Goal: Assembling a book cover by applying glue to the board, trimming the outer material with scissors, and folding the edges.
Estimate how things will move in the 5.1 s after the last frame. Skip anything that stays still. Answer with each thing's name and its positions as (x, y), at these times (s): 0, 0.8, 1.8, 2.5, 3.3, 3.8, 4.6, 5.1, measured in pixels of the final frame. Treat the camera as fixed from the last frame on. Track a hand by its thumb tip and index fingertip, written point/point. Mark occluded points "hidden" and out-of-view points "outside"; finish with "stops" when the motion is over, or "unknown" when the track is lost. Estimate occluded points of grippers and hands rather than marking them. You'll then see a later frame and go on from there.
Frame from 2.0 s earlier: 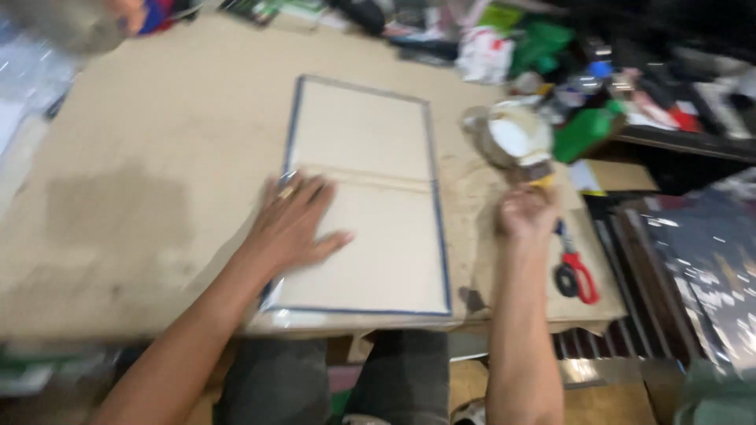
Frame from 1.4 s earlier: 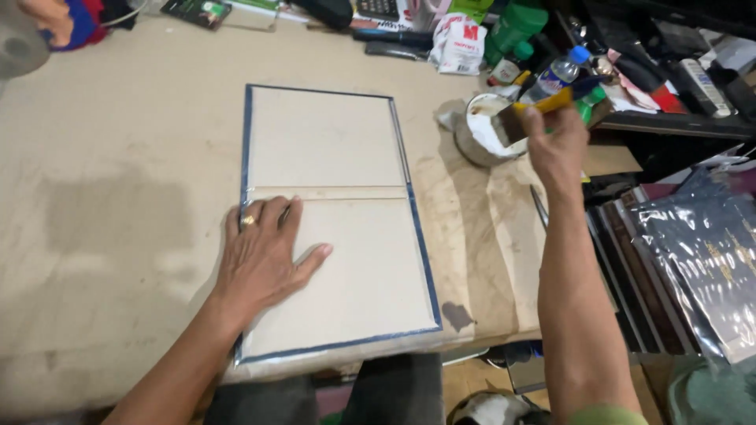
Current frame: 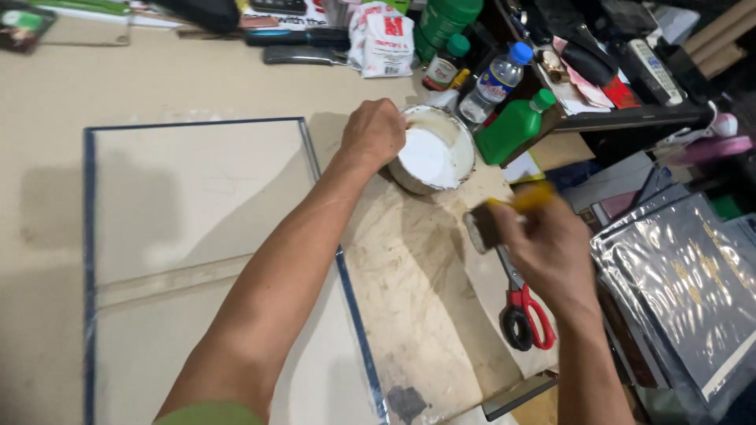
yellow-handled glue brush: (514, 208) (400, 351) (461, 411) outside outside outside outside outside
left hand: (396, 113)/(392, 125) outside/(86, 391) outside outside outside outside outside outside
right hand: (499, 209)/(512, 207) (400, 346)/(388, 338) (438, 423)/(446, 396) outside outside outside outside outside

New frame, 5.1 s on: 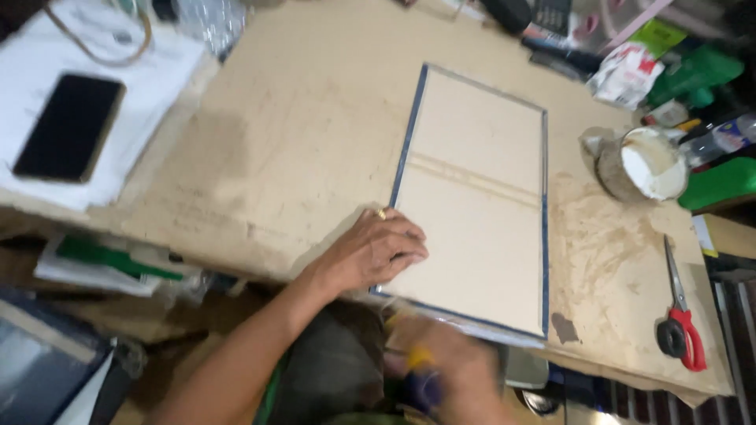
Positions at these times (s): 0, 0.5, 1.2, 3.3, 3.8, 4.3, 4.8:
yellow-handled glue brush: (413, 352) (405, 383) (348, 400) (659, 378) (662, 210) (664, 225) (664, 225)
left hand: (418, 259)/(424, 261) (423, 249)/(431, 255) (425, 247)/(436, 254) (458, 347)/(473, 304) (451, 315)/(454, 306) (492, 316)/(501, 304) (499, 310)/(512, 317)
right hand: (418, 371)/(394, 346) (399, 360)/(387, 335) (359, 389)/(349, 370) (650, 383)/(647, 357) (680, 213)/(661, 209) (553, 331)/(547, 311) (546, 334)/(545, 316)

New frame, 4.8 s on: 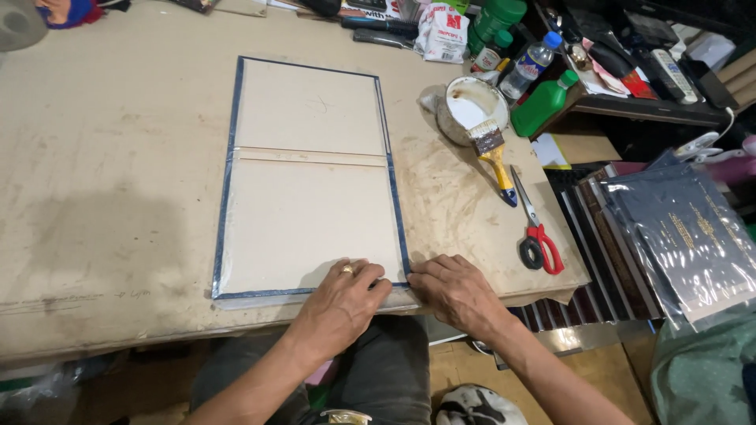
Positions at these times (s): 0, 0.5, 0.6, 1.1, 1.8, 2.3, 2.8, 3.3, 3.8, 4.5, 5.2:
left hand: (365, 290)/(377, 292) (344, 268)/(362, 248) (280, 250)/(298, 245) (201, 289)/(219, 286) (203, 295)/(194, 300) (201, 291)/(194, 303) (222, 293)/(234, 241) (305, 290)/(309, 224) (312, 289)/(307, 223) (245, 300)/(244, 221) (228, 267)/(240, 222)
right hand: (416, 295)/(410, 279) (396, 284)/(395, 243) (397, 285)/(395, 243) (399, 284)/(395, 240) (398, 286)/(394, 241) (395, 286)/(391, 243) (399, 273)/(384, 246) (398, 267)/(384, 242) (316, 282)/(305, 240) (319, 266)/(310, 236) (247, 272)/(264, 219)

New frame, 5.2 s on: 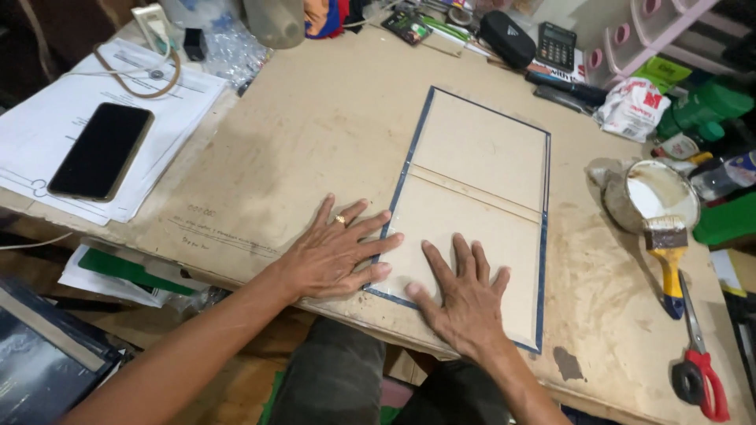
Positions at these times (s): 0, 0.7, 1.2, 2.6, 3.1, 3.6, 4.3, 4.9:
navy hardcover book cover with beige inner boards: (475, 201) (475, 201) (475, 201) (475, 201) (470, 200) (461, 214) (458, 287) (445, 276)
left hand: (387, 273)/(404, 236) (408, 301)/(408, 230) (456, 305)/(449, 238) (452, 311)/(442, 232) (396, 257)/(403, 225) (374, 249)/(386, 243) (380, 204)/(372, 217) (377, 174)/(361, 207)
right hand: (404, 286)/(423, 240) (422, 265)/(421, 239) (478, 285)/(465, 257) (521, 329)/(515, 290) (545, 305)/(550, 277) (563, 331)/(559, 299) (595, 259)/(592, 246) (578, 245)/(564, 239)

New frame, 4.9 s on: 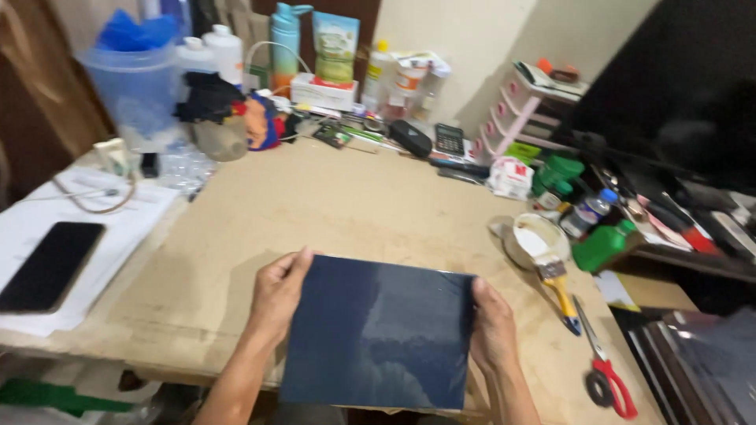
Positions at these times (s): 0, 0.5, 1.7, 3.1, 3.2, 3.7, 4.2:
left hand: (307, 250)/(296, 278) (306, 250)/(307, 276) (298, 249)/(319, 258) (303, 251)/(277, 289) (302, 249)/(277, 289) (301, 246)/(311, 259) (300, 239)/(315, 243)
right hand: (474, 283)/(466, 281) (462, 280)/(468, 266) (463, 301)/(486, 267) (368, 355)/(376, 311) (454, 330)/(474, 299) (336, 394)/(333, 358) (506, 336)/(494, 314)

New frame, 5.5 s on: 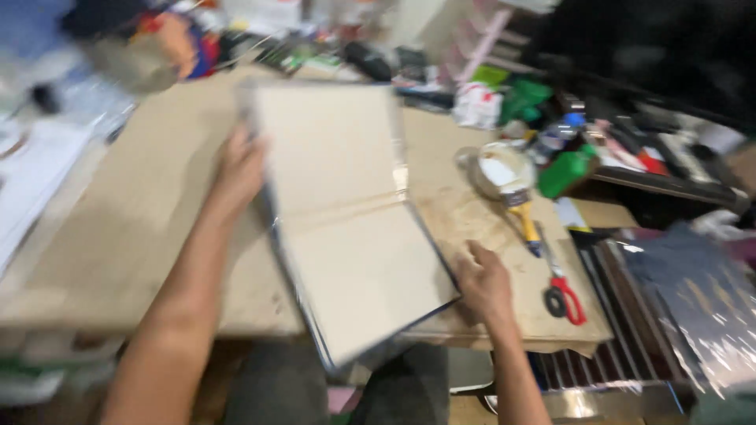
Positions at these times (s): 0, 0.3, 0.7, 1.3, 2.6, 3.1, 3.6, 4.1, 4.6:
navy hardcover book cover with beige inner boards: (343, 215) (352, 216) (362, 213) stops
yellow-handled glue brush: (523, 217) (523, 217) (523, 217) (523, 217) (536, 207) (422, 345) (392, 404) (415, 390) (456, 337)
left hand: (273, 143)/(244, 125) (278, 205)/(255, 179) (274, 250)/(271, 228) (330, 264)/(308, 234) (359, 246)/(342, 214) (357, 244)/(341, 210) (357, 245)/(340, 210) (367, 257)/(343, 209) (368, 257)/(343, 208)
right hand: (456, 260)/(466, 242) (460, 259)/(463, 247) (447, 255)/(447, 244) (428, 259)/(429, 241) (541, 201)/(530, 206) (418, 359)/(415, 353) outside (407, 422)/(399, 398) (449, 351)/(446, 352)

